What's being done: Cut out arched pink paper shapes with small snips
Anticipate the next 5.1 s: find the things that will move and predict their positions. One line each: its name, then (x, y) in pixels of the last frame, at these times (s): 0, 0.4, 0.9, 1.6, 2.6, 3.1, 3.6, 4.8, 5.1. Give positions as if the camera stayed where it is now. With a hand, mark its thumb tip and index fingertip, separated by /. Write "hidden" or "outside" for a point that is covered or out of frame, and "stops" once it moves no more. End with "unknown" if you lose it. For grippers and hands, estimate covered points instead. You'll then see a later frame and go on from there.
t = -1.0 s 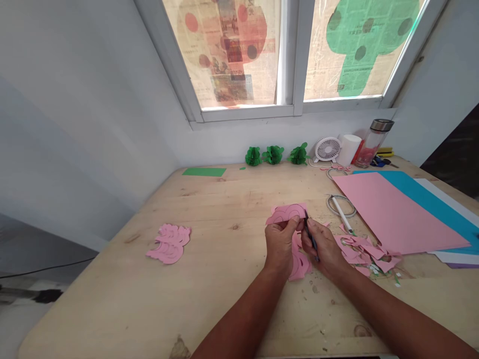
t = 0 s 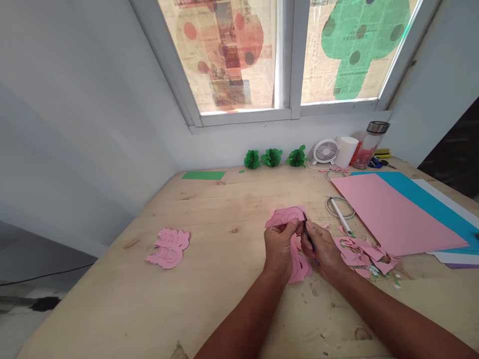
left hand: (300, 219)/(301, 228) (300, 219)/(299, 230) (298, 217)/(298, 227) (299, 217)/(300, 233) (298, 219)/(299, 232) (298, 217)/(301, 234) (295, 220)/(292, 226) stops

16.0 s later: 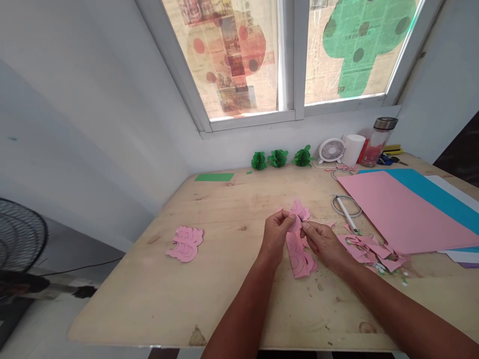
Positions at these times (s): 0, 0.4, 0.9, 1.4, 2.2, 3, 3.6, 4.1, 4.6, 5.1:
small black snips: (305, 228) (314, 218) (322, 219) (320, 220) (323, 218) (320, 228) (313, 231) (316, 241) stops
pink paper piece with drawn arches: (298, 214) (294, 213) (302, 218) (304, 224) (301, 218) (297, 215) (296, 216) (303, 220) stops
left hand: (297, 216)/(295, 224) (293, 213)/(291, 219) (305, 219)/(304, 224) (302, 219)/(298, 224) (300, 216)/(293, 222) (294, 214)/(284, 216) (294, 215)/(288, 218) (303, 220)/(298, 225) (308, 222)/(305, 224) (300, 216)/(297, 223)
right hand: (302, 224)/(303, 239) (308, 219)/(307, 229) (309, 218)/(312, 224) (307, 220)/(310, 227) (312, 218)/(314, 214) (320, 220)/(311, 226) (311, 222)/(305, 231) (309, 222)/(309, 240) (311, 221)/(303, 228) (311, 220)/(304, 229)

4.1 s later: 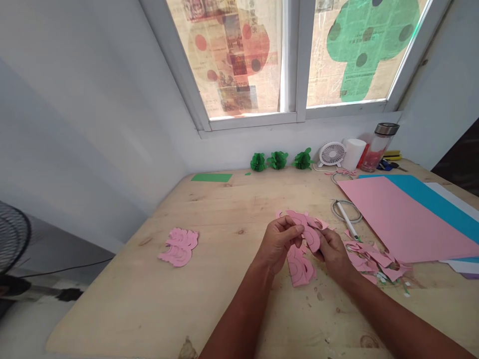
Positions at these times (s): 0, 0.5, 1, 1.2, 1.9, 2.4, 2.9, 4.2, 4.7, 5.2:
right hand: (311, 229)/(310, 248) (312, 228)/(303, 234) (312, 226)/(304, 235) (310, 227)/(305, 236) (310, 228)/(311, 244) (310, 228)/(314, 245) (311, 227)/(315, 246) (311, 228)/(315, 246) (309, 229)/(318, 248) (308, 229)/(309, 243)

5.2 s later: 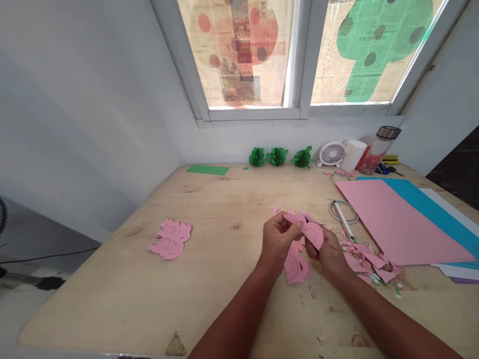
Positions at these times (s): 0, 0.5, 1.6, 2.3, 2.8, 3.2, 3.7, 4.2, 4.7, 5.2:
small black snips: (314, 248) (313, 252) (306, 225) (304, 227) (305, 228) (318, 233) (325, 227) (328, 226) (322, 228) (311, 236)
pink paper piece with drawn arches: (307, 227) (303, 229) (302, 232) (300, 235) (298, 233) (296, 217) (305, 218) (305, 220) (298, 218) (292, 213)
left hand: (304, 223)/(300, 227) (302, 220)/(299, 225) (304, 223)/(300, 229) (302, 226)/(298, 230) (300, 223)/(296, 228) (294, 218)/(290, 221) (308, 229)/(299, 230) (306, 228)/(298, 232) (302, 223)/(299, 227) (294, 216)/(294, 219)
right hand: (307, 228)/(306, 242) (307, 227)/(305, 243) (309, 227)/(310, 246) (305, 227)/(308, 245) (305, 225)/(309, 244) (305, 227)/(305, 234) (313, 221)/(314, 229) (315, 220)/(323, 234) (313, 223)/(314, 234) (308, 226)/(300, 238)

